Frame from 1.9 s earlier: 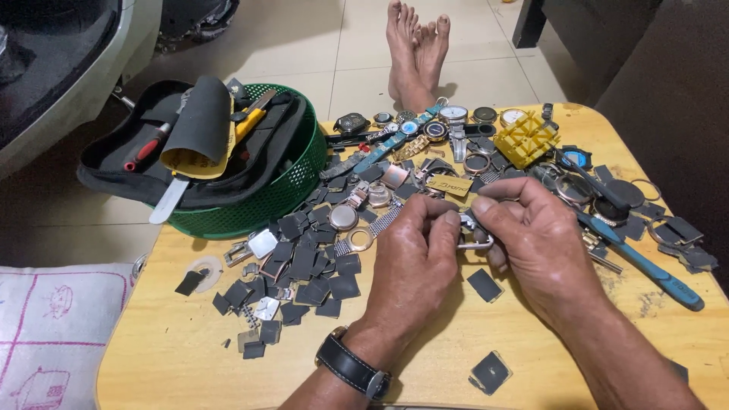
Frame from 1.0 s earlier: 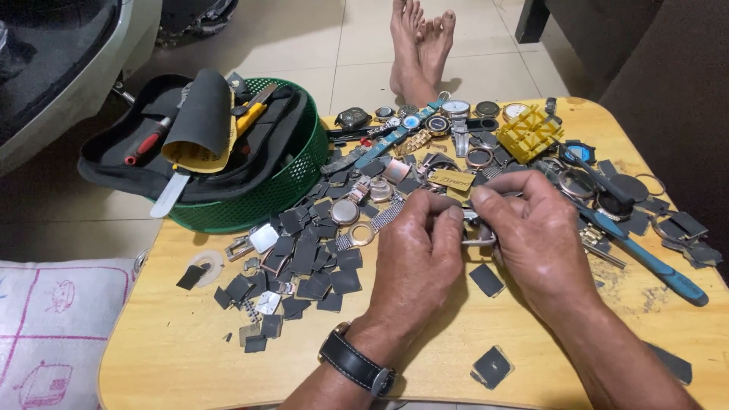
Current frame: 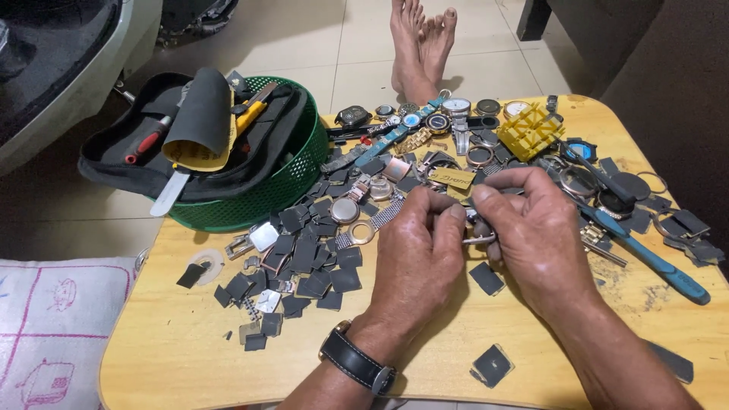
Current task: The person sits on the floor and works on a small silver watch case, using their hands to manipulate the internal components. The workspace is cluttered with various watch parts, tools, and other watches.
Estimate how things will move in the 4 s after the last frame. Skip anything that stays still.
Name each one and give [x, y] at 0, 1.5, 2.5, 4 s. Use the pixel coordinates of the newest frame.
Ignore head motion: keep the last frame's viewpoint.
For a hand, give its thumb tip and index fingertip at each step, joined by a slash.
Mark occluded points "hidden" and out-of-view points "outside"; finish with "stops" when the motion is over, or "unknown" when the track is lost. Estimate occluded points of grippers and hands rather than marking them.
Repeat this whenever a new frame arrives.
right hand: [483, 196]/[487, 180] [493, 201]/[497, 186] [482, 216]/[486, 188] [479, 221]/[484, 185]

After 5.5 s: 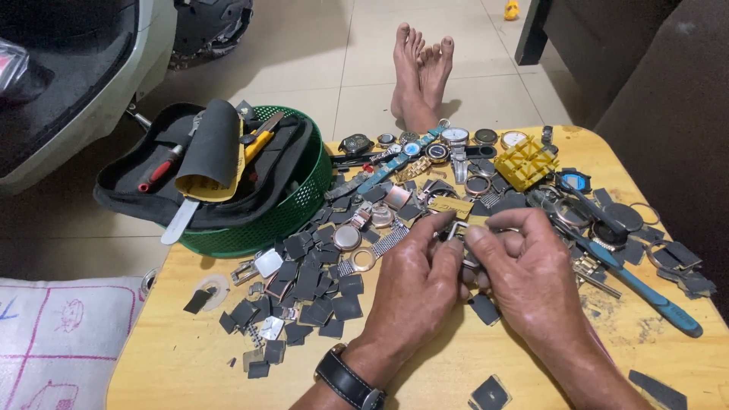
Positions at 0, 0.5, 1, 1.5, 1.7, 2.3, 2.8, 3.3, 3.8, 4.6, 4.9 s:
silver square watch case: [466, 245] [473, 251] [475, 250] [470, 249] [471, 251] [472, 248] [481, 257] [473, 255] [471, 252] stops
left hand: [454, 247]/[456, 216] [459, 252]/[473, 231] [462, 253]/[474, 241] [456, 252]/[463, 229] [459, 254]/[465, 227] [458, 249]/[468, 227] [469, 251]/[470, 249] [458, 246]/[460, 249] [455, 245]/[458, 229] [459, 245]/[464, 248] [453, 243]/[454, 222]
right hand: [475, 241]/[487, 222] [486, 222]/[488, 213] [493, 231]/[499, 212] [477, 239]/[489, 221] [484, 231]/[493, 215] [487, 239]/[496, 219] [498, 231]/[503, 213] [487, 241]/[486, 218] [490, 239]/[490, 216] [487, 236]/[485, 221] [487, 243]/[484, 217]

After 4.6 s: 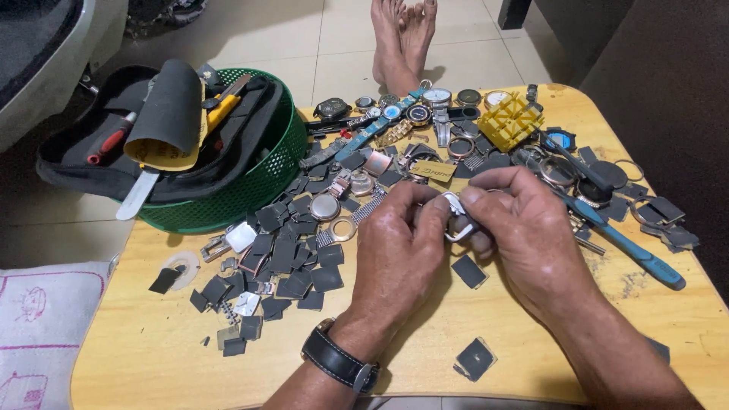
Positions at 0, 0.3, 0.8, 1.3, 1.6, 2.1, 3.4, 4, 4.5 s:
left hand: [443, 206]/[448, 209] [436, 203]/[438, 182] [437, 201]/[443, 189] [443, 205]/[445, 193] [444, 208]/[444, 199] [444, 205]/[436, 195] [439, 201]/[442, 198] stops
right hand: [473, 196]/[470, 182] [473, 204]/[469, 179] [473, 204]/[471, 179] [477, 193]/[478, 177] [473, 192]/[475, 178] [468, 204]/[472, 186] [466, 206]/[469, 181] [460, 212]/[465, 188] [463, 198]/[465, 187]

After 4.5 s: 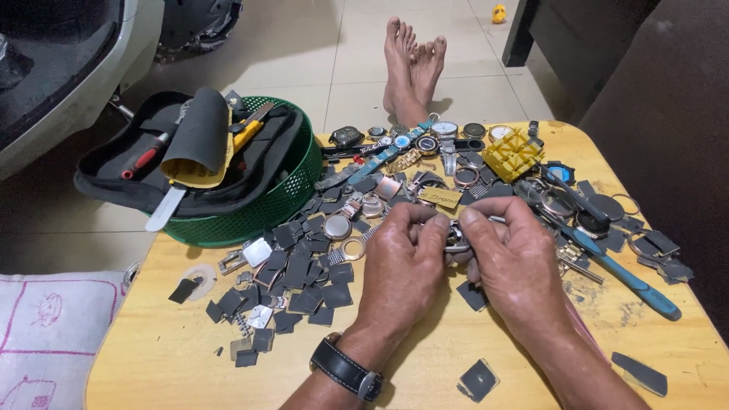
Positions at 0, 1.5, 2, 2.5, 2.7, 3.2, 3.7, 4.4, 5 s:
right hand: [466, 221]/[467, 211] [466, 217]/[470, 207] [461, 225]/[459, 214] [468, 212]/[471, 202] [459, 229]/[466, 204] [471, 213]/[477, 200] [460, 224]/[461, 208] [459, 216]/[463, 204] [459, 221]/[463, 202]

